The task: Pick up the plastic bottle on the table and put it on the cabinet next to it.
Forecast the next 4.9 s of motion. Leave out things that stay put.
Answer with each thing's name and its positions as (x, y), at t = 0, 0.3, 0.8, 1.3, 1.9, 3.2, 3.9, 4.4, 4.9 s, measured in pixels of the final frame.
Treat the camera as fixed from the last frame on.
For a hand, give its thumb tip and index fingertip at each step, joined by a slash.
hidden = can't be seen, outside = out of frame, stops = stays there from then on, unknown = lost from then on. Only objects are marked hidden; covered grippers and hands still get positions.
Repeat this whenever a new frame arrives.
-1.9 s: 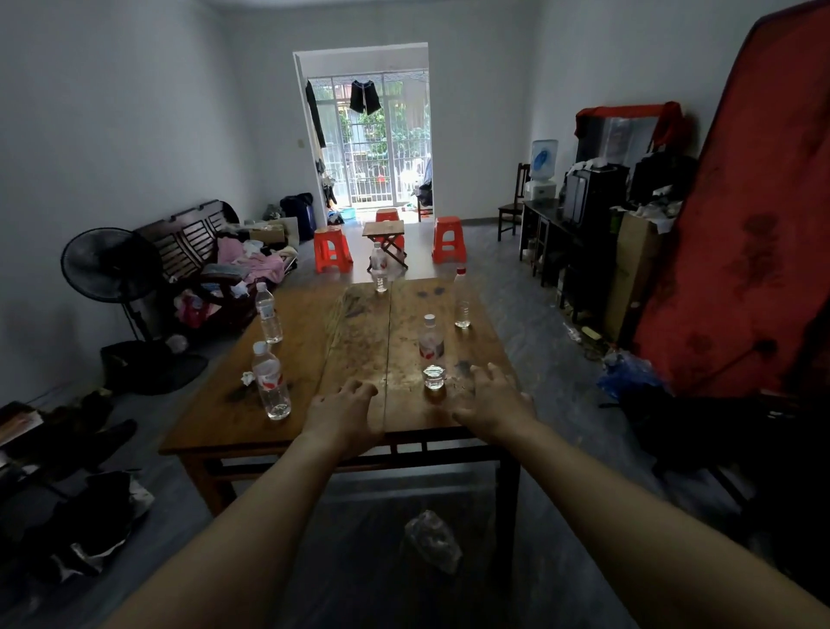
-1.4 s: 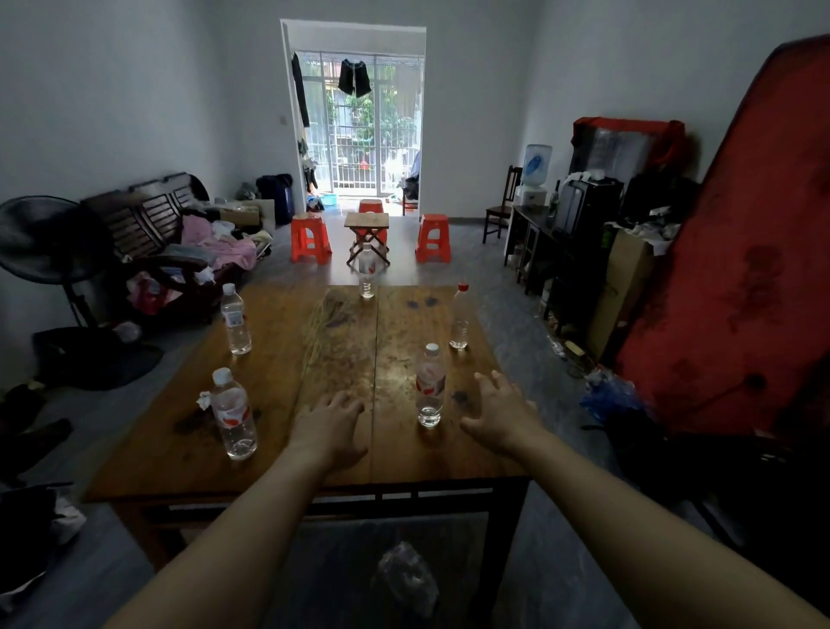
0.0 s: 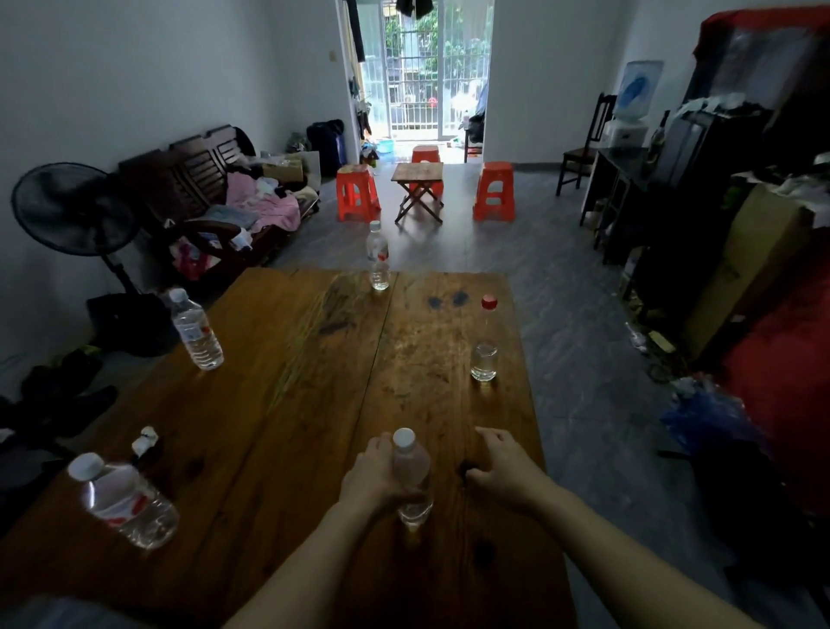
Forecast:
clear plastic bottle with white cap: (411, 477) (414, 460) (423, 393) (453, 371) (531, 372) outside outside (819, 142) (755, 122)
left hand: (429, 491)/(389, 430) (434, 466)/(413, 426) (443, 412)/(424, 350) (482, 384)/(455, 318) (559, 396)/(549, 323) outside outside/(812, 174) (817, 152)/(779, 135) (752, 133)/(724, 119)
right hand: (464, 472)/(477, 422) (460, 466)/(473, 420) (480, 435)/(466, 433) (503, 435)/(464, 441) (559, 452)/(512, 449) outside (812, 278)/(768, 284) (772, 218)/(739, 228) (728, 183)/(701, 197)

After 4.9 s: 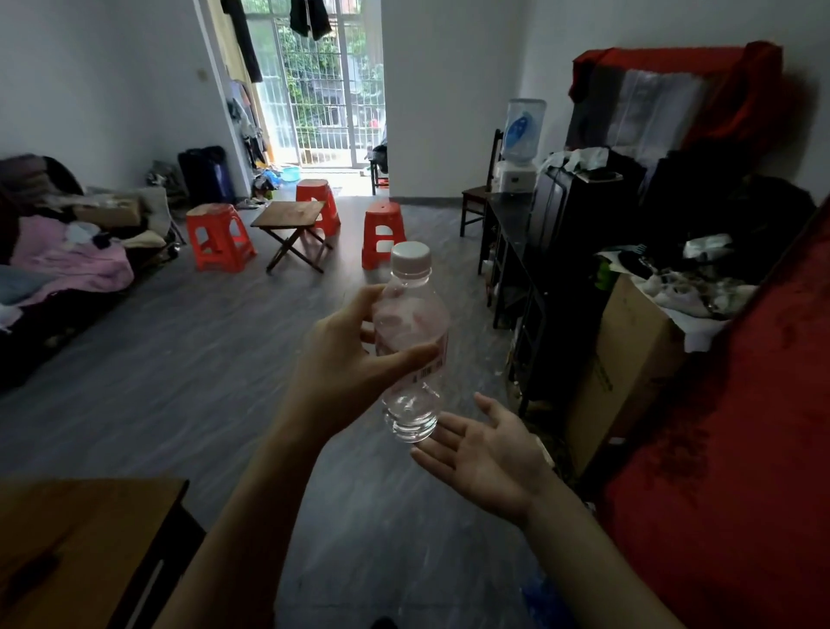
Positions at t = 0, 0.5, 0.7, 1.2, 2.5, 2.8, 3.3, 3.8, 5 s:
clear plastic bottle with white cap: (411, 345) (395, 221) (402, 203) (430, 172) (409, 133) (422, 132) (435, 120) (435, 115) (502, 130)
left hand: (435, 350)/(406, 286) (408, 213)/(392, 187) (412, 194)/(400, 174) (440, 164)/(428, 148) (414, 127)/(407, 119) (426, 126)/(421, 119) (439, 114)/(435, 108) (436, 111)/(435, 104) (497, 123)/(504, 118)
right hand: (467, 396)/(422, 420) (438, 269)/(405, 287) (442, 249)/(412, 268) (458, 207)/(436, 218) (426, 157)/(410, 166) (439, 152)/(424, 163) (449, 136)/(435, 146) (446, 132)/(434, 140) (504, 145)/(498, 151)

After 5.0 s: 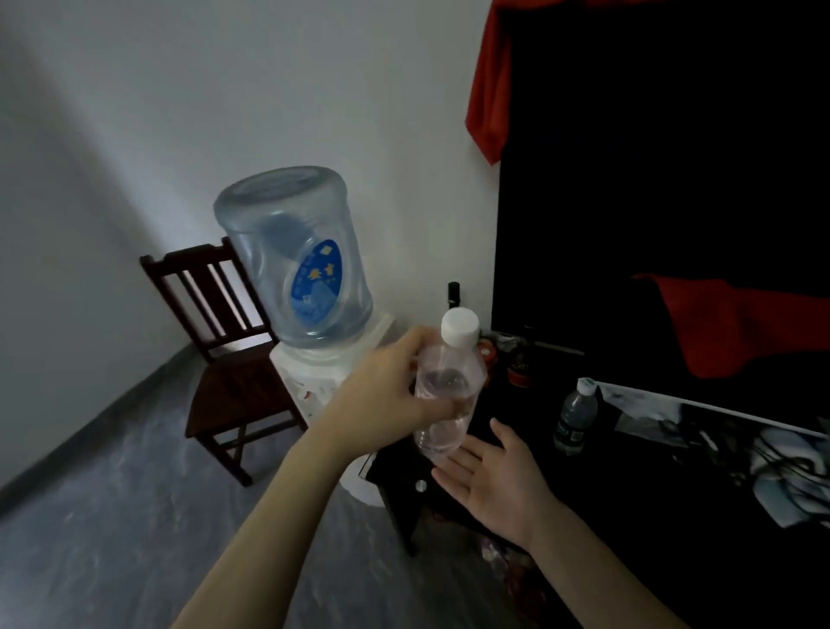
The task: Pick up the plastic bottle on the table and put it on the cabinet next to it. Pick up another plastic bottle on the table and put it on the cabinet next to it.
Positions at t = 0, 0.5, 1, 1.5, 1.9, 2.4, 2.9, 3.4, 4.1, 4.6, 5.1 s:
clear plastic bottle with white cap: (449, 385) (493, 382) (500, 375) (506, 392) (510, 402) (508, 409) (508, 409) (508, 409) (508, 409) (508, 409) hidden
left hand: (468, 404)/(450, 346) (501, 378)/(502, 340) (492, 361)/(502, 336) (503, 374)/(508, 355) (510, 386)/(514, 371) (490, 415)/(502, 368) (516, 311)/(519, 279) (577, 363)/(576, 309) outside/(735, 551) unknown
right hand: (484, 423)/(445, 440) (516, 411)/(481, 422) (520, 392)/(492, 405) (531, 398)/(512, 414) (537, 401)/(517, 420) (530, 374)/(522, 397) (561, 310)/(577, 303) (647, 386)/(686, 355) outside unknown

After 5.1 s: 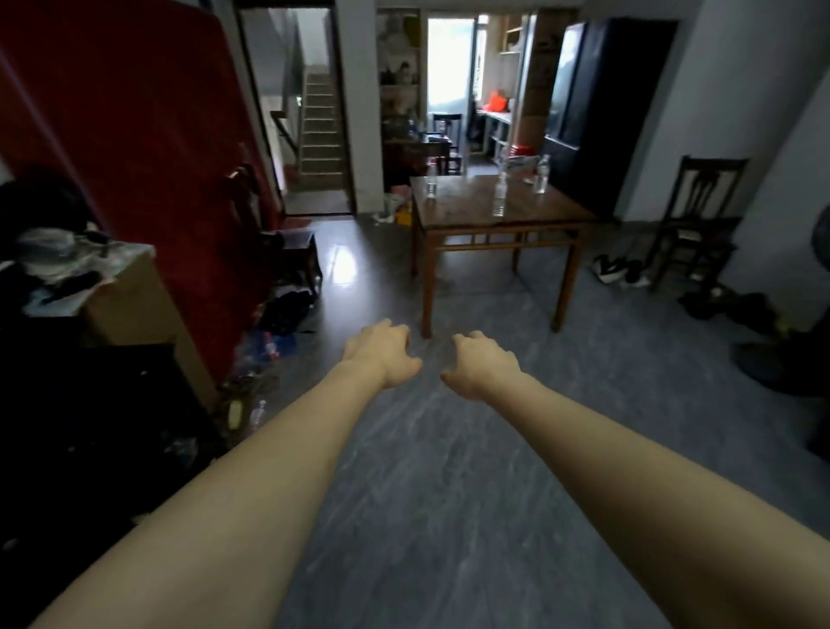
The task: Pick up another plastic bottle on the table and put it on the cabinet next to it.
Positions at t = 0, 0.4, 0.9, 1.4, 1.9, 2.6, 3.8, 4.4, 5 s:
left hand: (420, 359)/(406, 342) (468, 353)/(458, 340) (431, 276)/(425, 266) (408, 237)/(403, 230) (423, 197)/(418, 193) (432, 181)/(430, 179) (487, 179)/(488, 177) (490, 199)/(491, 194) (503, 188)/(502, 185)
right hand: (439, 371)/(453, 347) (502, 363)/(515, 345) (460, 282)/(473, 267) (444, 240)/(455, 227) (450, 200)/(455, 195) (461, 174)/(467, 174) (519, 177)/(522, 175) (513, 185)/(516, 184) (510, 198)/(513, 199)

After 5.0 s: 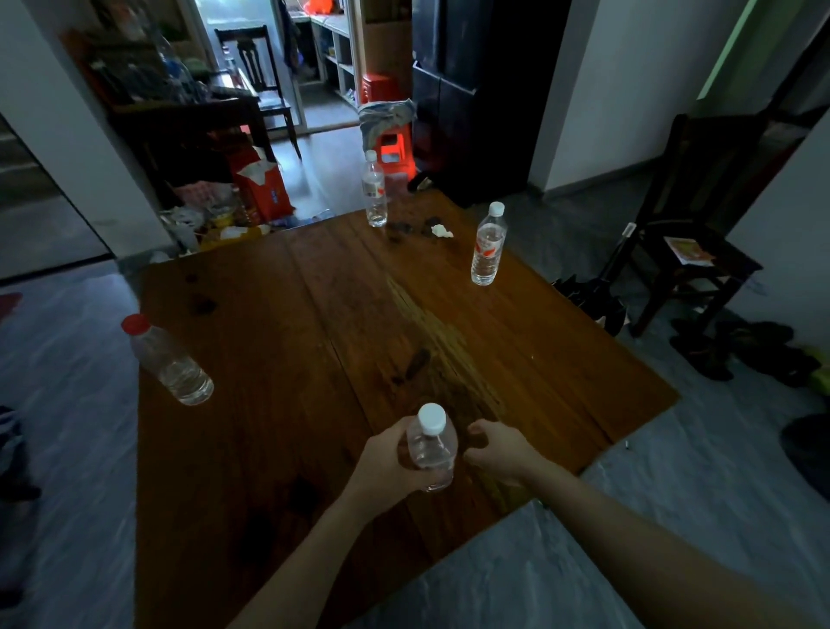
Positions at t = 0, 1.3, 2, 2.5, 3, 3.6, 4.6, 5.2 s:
clear plastic bottle with white cap: (432, 447) (687, 398) hidden hidden hidden hidden hidden hidden
left hand: (446, 474)/(433, 437) (687, 447)/(709, 374) unknown
right hand: (467, 454)/(469, 426) (705, 478)/(638, 461) outside unknown

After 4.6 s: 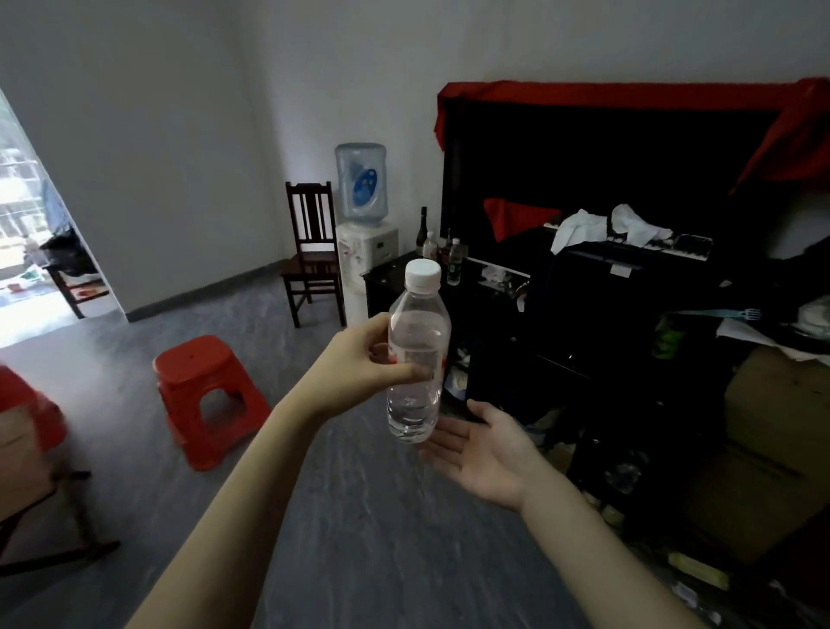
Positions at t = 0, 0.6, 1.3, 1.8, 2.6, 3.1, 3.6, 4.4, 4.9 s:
clear plastic bottle with white cap: (418, 353) (421, 238) (365, 197) (369, 189) (383, 189) (392, 204) (402, 226) (406, 243) (405, 245)
left hand: (424, 373)/(423, 333) (427, 247)/(424, 233) (367, 201)/(368, 195) (370, 196)/(373, 186) (382, 193)/(388, 187) (389, 208)/(397, 203) (400, 228)/(407, 226) (401, 247)/(410, 242) (403, 210)/(411, 207)
right hand: (460, 405)/(425, 427) (449, 282)/(429, 298) (385, 232)/(372, 245) (388, 218)/(376, 227) (398, 214)/(384, 218) (406, 225)/(393, 230) (414, 242)/(406, 250) (408, 239)/(407, 249) (412, 192)/(418, 199)

